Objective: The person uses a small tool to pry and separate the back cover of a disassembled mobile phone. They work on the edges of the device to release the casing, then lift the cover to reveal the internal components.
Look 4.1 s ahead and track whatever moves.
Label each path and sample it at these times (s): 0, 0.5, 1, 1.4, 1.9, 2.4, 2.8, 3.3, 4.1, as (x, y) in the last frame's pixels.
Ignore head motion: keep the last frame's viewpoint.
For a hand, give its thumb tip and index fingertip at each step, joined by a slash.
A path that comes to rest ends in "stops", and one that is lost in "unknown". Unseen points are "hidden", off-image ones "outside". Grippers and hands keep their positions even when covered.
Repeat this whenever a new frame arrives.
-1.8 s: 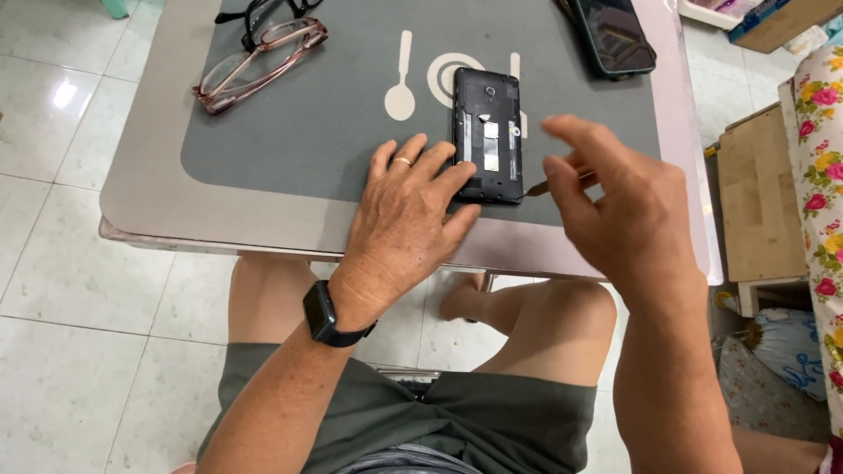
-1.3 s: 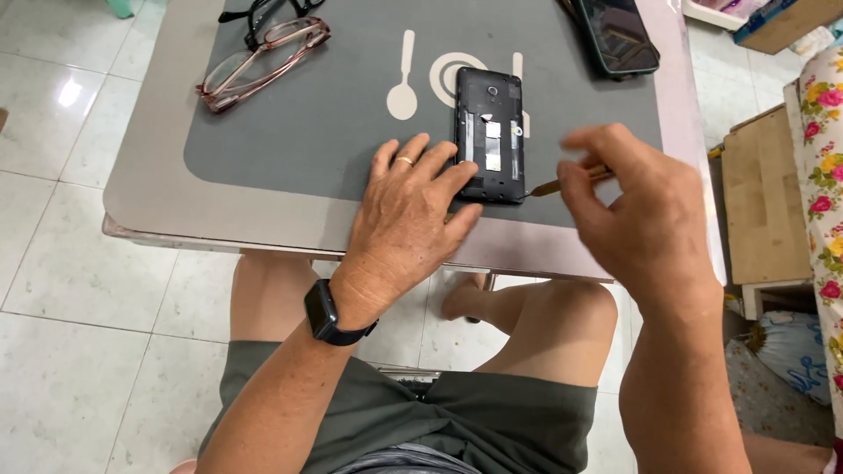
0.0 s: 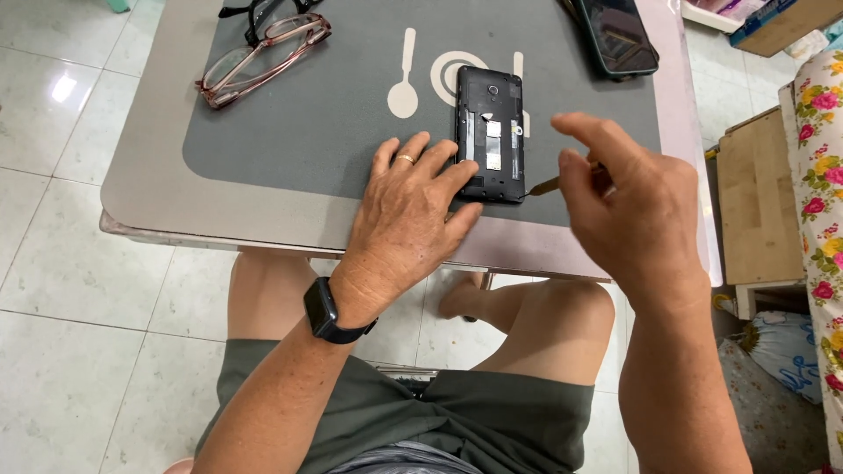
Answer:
right hand: (579, 152)/(559, 128) (579, 180)/(537, 123) (570, 172)/(557, 120) (567, 185)/(567, 103) (579, 152)/(567, 122) (574, 184)/(542, 130) (575, 178)/(555, 116) (571, 165)/(562, 116) (550, 154)/(562, 120)

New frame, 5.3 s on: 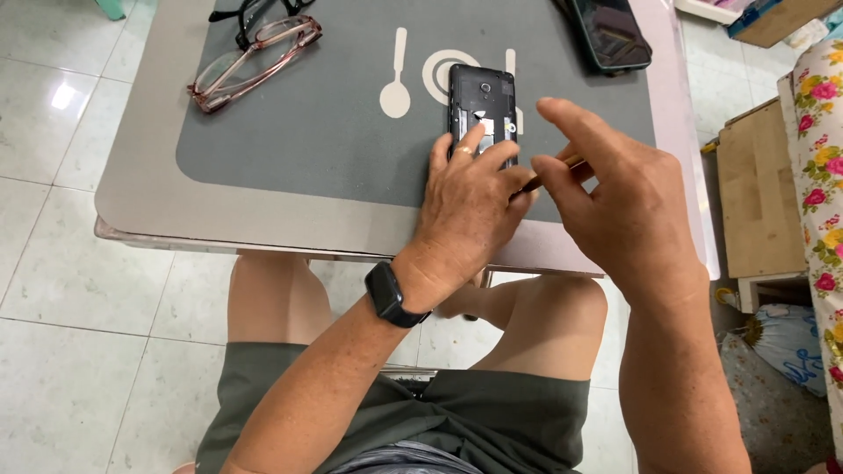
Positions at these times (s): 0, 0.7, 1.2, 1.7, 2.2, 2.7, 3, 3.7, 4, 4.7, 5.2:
left hand: (529, 186)/(529, 185) (480, 207)/(469, 145) (495, 222)/(472, 148) (494, 225)/(470, 153) (489, 222)/(468, 156) stops
right hand: (551, 159)/(544, 109) (532, 155)/(568, 85) (567, 149)/(544, 125) (561, 162)/(538, 106) (526, 157)/(534, 110) (538, 152)/(534, 121) (551, 157)/(548, 118) (553, 154)/(558, 114) (577, 158)/(556, 115) (556, 161)/(550, 130) (553, 170)/(570, 100)

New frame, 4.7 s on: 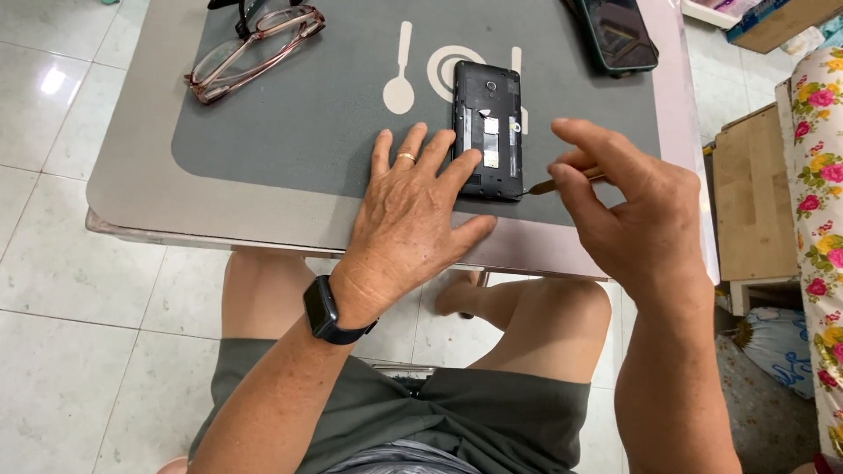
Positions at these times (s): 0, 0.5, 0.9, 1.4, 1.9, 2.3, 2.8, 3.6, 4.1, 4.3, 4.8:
right hand: (565, 163)/(560, 131) (561, 172)/(582, 101) (566, 150)/(587, 111) (559, 152)/(570, 113) (553, 148)/(568, 111) (559, 168)/(555, 108) (562, 171)/(545, 129) (574, 157)/(577, 123) (580, 177)/(561, 109) (563, 164)/(557, 126) (568, 153)/(566, 120)

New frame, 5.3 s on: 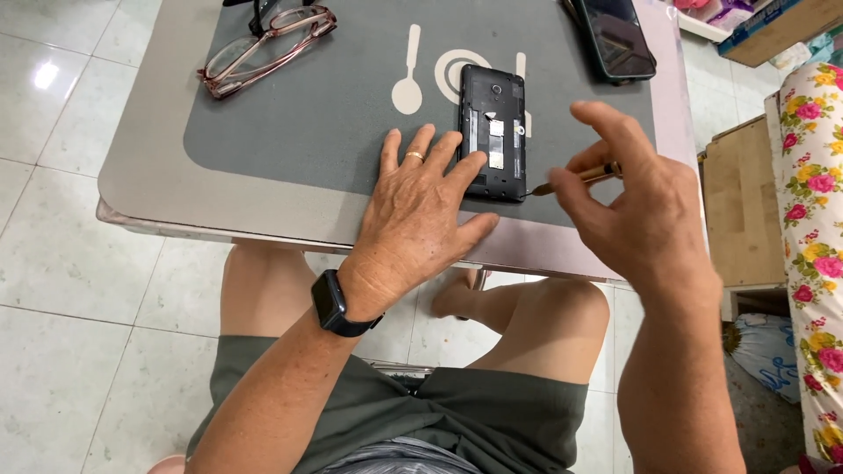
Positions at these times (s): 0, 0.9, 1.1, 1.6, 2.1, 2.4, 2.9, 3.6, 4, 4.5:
right hand: (556, 175)/(576, 112) (565, 153)/(582, 164) (580, 173)/(568, 132) (577, 162)/(586, 133) (558, 163)/(565, 119) (557, 162)/(551, 133) (573, 174)/(563, 123) (579, 182)/(565, 129) (580, 157)/(578, 135) (581, 180)/(562, 134)

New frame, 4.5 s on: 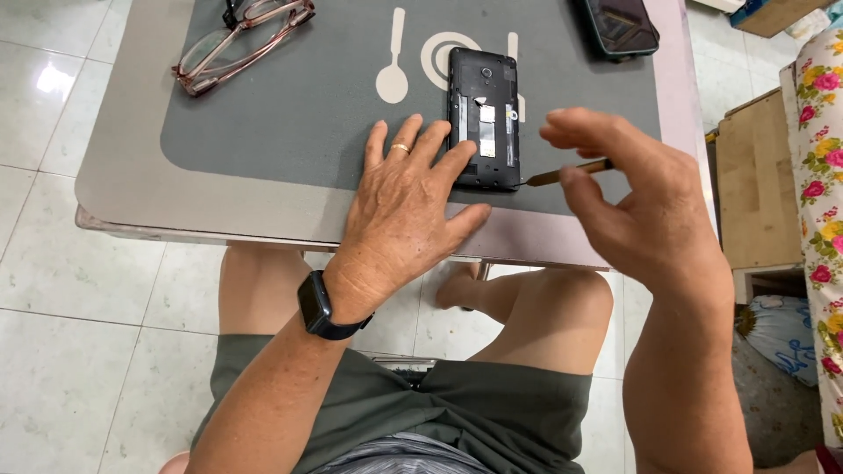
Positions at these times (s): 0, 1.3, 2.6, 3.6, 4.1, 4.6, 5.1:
right hand: (574, 167)/(552, 119) (569, 142)/(562, 106) (569, 139)/(577, 118) (567, 163)/(556, 110) (574, 142)/(573, 104) (575, 151)/(562, 113) (564, 149)/(573, 117)

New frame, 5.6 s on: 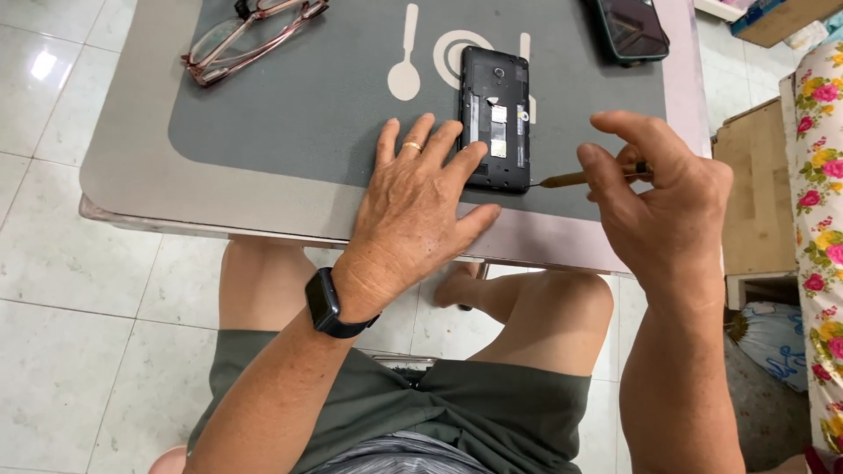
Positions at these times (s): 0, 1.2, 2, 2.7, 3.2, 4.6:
small gold screwdriver: (598, 175) (603, 177) (593, 167) (602, 165) (574, 165) (538, 8)
left hand: (490, 207)/(476, 151) (489, 206)/(474, 154) (489, 208)/(475, 155) (469, 196)/(468, 155) (483, 83)/(473, 50) (487, 117)/(475, 61)
right hand: (589, 143)/(596, 126) (584, 153)/(590, 123) (597, 169)/(579, 112) (574, 154)/(572, 115) (562, 156)/(556, 127) outside

